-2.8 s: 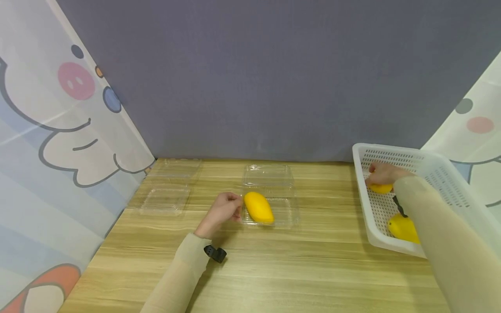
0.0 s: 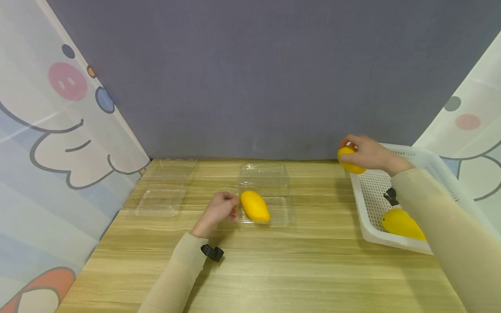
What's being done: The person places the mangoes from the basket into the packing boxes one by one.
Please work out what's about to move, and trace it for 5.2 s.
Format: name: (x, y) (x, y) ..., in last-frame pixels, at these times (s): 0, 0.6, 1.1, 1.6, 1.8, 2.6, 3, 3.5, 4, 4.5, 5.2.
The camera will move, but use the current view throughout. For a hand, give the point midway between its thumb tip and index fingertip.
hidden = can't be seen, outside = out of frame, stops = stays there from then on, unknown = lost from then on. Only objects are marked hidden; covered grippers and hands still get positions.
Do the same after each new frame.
small yellow mango: (352, 160) (340, 162) (331, 161) (322, 161) (317, 162) (303, 170) (298, 176) (292, 184) (284, 192) (278, 198) (275, 202)
right hand: (344, 153) (332, 154) (322, 154) (314, 155) (310, 156) (297, 165) (290, 171) (284, 179) (276, 188) (270, 196) (265, 202)

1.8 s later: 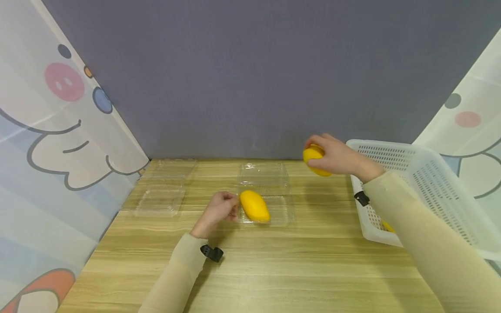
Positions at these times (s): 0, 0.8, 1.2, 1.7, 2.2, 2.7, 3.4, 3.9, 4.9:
small yellow mango: (317, 161) (303, 169) (297, 176) (291, 183) (284, 191) (278, 197) (274, 202) stops
right hand: (310, 155) (296, 164) (290, 171) (283, 179) (276, 188) (269, 196) (265, 201) (264, 204) (266, 206)

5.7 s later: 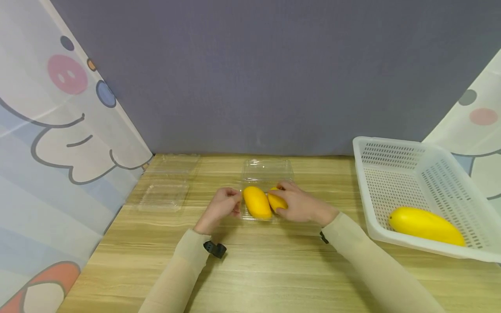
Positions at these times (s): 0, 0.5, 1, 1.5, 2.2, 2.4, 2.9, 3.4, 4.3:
right hand: (272, 204) (272, 204) (274, 190) (280, 176) (287, 166) (290, 165) (293, 170) (293, 176) (295, 170)

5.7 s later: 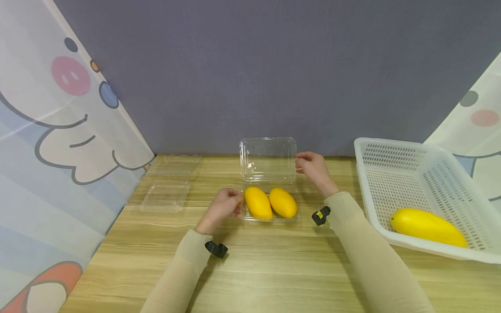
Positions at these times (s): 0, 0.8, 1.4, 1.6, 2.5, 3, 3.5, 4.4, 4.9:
clear plastic clamshell box: (269, 183) (270, 185) (269, 185) (269, 186) (269, 192) (270, 196) (270, 199) stops
right hand: (298, 157) (300, 149) (299, 146) (300, 147) (302, 164) (303, 175) (304, 188) (303, 204) (302, 209)

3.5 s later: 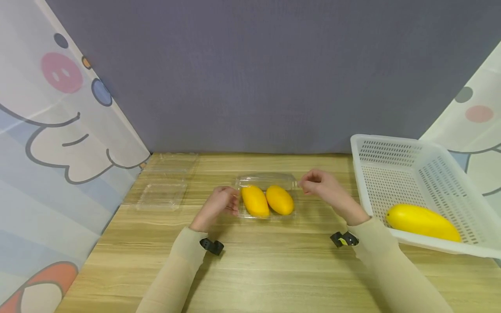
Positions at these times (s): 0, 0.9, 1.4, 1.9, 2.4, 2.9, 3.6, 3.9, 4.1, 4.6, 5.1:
left hand: (237, 197) (236, 195) (237, 197) (238, 197) (238, 197) (238, 198) (238, 197) (238, 197) (238, 197) (235, 205) (233, 216)
right hand: (301, 185) (300, 201) (299, 207) (298, 212) (297, 220) stops

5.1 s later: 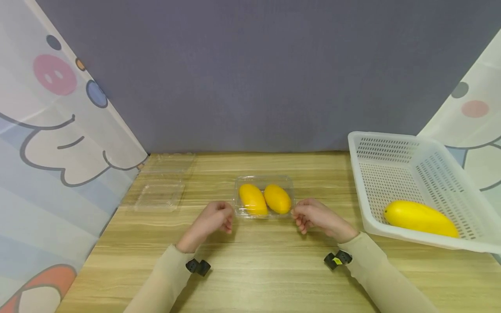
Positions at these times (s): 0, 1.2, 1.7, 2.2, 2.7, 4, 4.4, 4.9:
small yellow mango: (277, 199) (277, 199) (277, 199) (277, 199) hidden (284, 191) stops
clear plastic clamshell box: (264, 197) (265, 197) (265, 197) (265, 197) (267, 196) (272, 192) (274, 191) (277, 189)
small yellow mango: (253, 200) (253, 200) (253, 200) (253, 200) (256, 197) (261, 194) (263, 193) (264, 190)
left hand: (232, 216) (233, 221) (235, 221) (235, 220) (239, 219) (231, 211) (224, 201) (214, 190)
right hand: (294, 221) (295, 220) (297, 213) (271, 196) (255, 196) (262, 195) (264, 194) (266, 191)

